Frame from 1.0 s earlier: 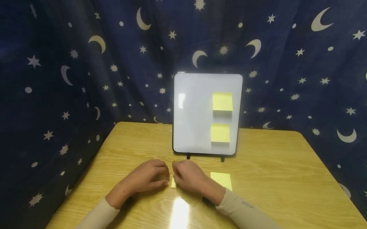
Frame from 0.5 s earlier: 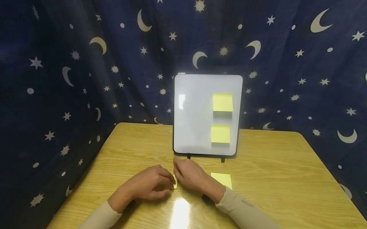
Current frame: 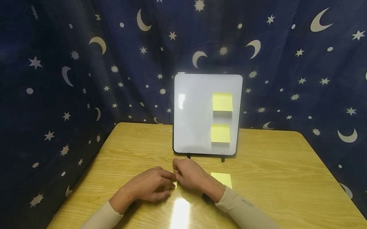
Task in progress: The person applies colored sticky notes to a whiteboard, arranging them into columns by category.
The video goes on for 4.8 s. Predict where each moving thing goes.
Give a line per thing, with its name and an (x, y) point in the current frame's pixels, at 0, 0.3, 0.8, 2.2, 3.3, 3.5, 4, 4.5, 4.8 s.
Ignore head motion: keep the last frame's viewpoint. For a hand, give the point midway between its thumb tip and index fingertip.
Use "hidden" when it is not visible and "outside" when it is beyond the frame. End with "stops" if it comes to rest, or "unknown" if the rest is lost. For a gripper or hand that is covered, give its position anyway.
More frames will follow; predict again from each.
narrow yellow sticky note: (175, 176) (175, 175) (176, 174) (174, 158) (178, 141) (178, 139) (182, 129) (185, 119) (186, 115)
left hand: (173, 192) (172, 192) (172, 193) (172, 192) (175, 175) (176, 168) (172, 152) (170, 141) (170, 137)
right hand: (178, 174) (178, 175) (177, 171) (178, 157) (181, 144) (182, 140) (187, 131) (189, 124) (191, 119)

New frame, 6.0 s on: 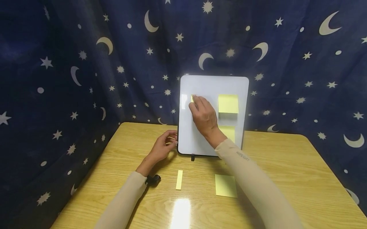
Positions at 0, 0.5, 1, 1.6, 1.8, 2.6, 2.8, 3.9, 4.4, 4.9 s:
left hand: (178, 138) (179, 138) (179, 138) (178, 138) (176, 133) (180, 121) (185, 116) (202, 104) stops
right hand: (196, 104) (197, 102) (197, 102) (197, 105) (195, 108) stops

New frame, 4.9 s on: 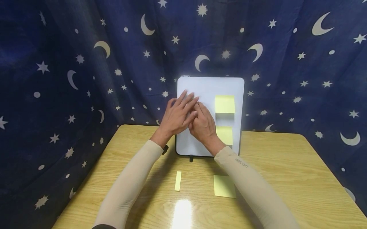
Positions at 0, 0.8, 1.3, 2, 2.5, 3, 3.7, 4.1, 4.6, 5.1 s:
left hand: (198, 105) (195, 105) (195, 106) (191, 113) (187, 124) (180, 134) (179, 148) (176, 156) (175, 168) (174, 179)
right hand: (192, 112) (192, 112) (192, 113) (191, 117) (190, 126) (186, 138) (186, 151) (183, 160) (181, 170) (179, 182)

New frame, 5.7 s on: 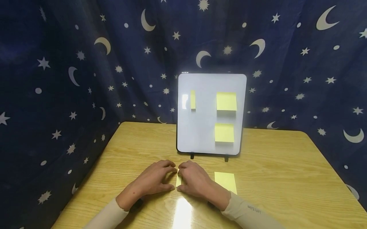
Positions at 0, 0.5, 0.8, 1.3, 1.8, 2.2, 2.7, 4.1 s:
narrow yellow sticky note: (178, 178) (178, 178) (178, 178) (178, 178) (179, 177) (179, 173) (179, 172) (179, 170)
left hand: (176, 180) (176, 180) (176, 181) (174, 184) (176, 189) (179, 195) (179, 195) (178, 193)
right hand: (180, 185) (180, 181) (180, 178) (184, 175) stops

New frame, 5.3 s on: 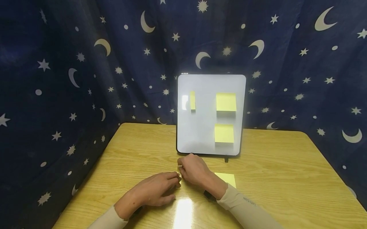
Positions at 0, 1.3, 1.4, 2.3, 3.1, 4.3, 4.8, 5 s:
narrow yellow sticky note: (179, 170) (179, 166) (179, 166) (181, 164) (181, 158) (182, 149) (184, 145) (185, 142)
left hand: (178, 193) (178, 193) (178, 193) (179, 193) (179, 193) (179, 184) (179, 169) (178, 164)
right hand: (184, 170) (186, 166) (186, 165) (187, 165) (184, 159) (187, 152) (190, 148) (189, 144)

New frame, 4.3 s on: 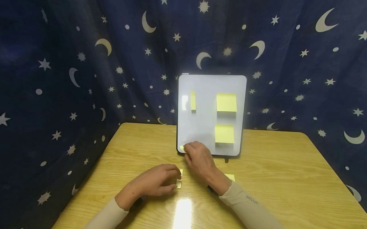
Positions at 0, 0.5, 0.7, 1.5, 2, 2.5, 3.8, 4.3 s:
narrow yellow sticky note: (182, 149) (185, 145) (185, 143) (189, 135) (190, 133) (191, 131) stops
left hand: (179, 184) (179, 169) (178, 164) (173, 143) (175, 138) (177, 136) stops
right hand: (187, 153) (191, 148) (190, 145) (192, 136) (193, 134) stops

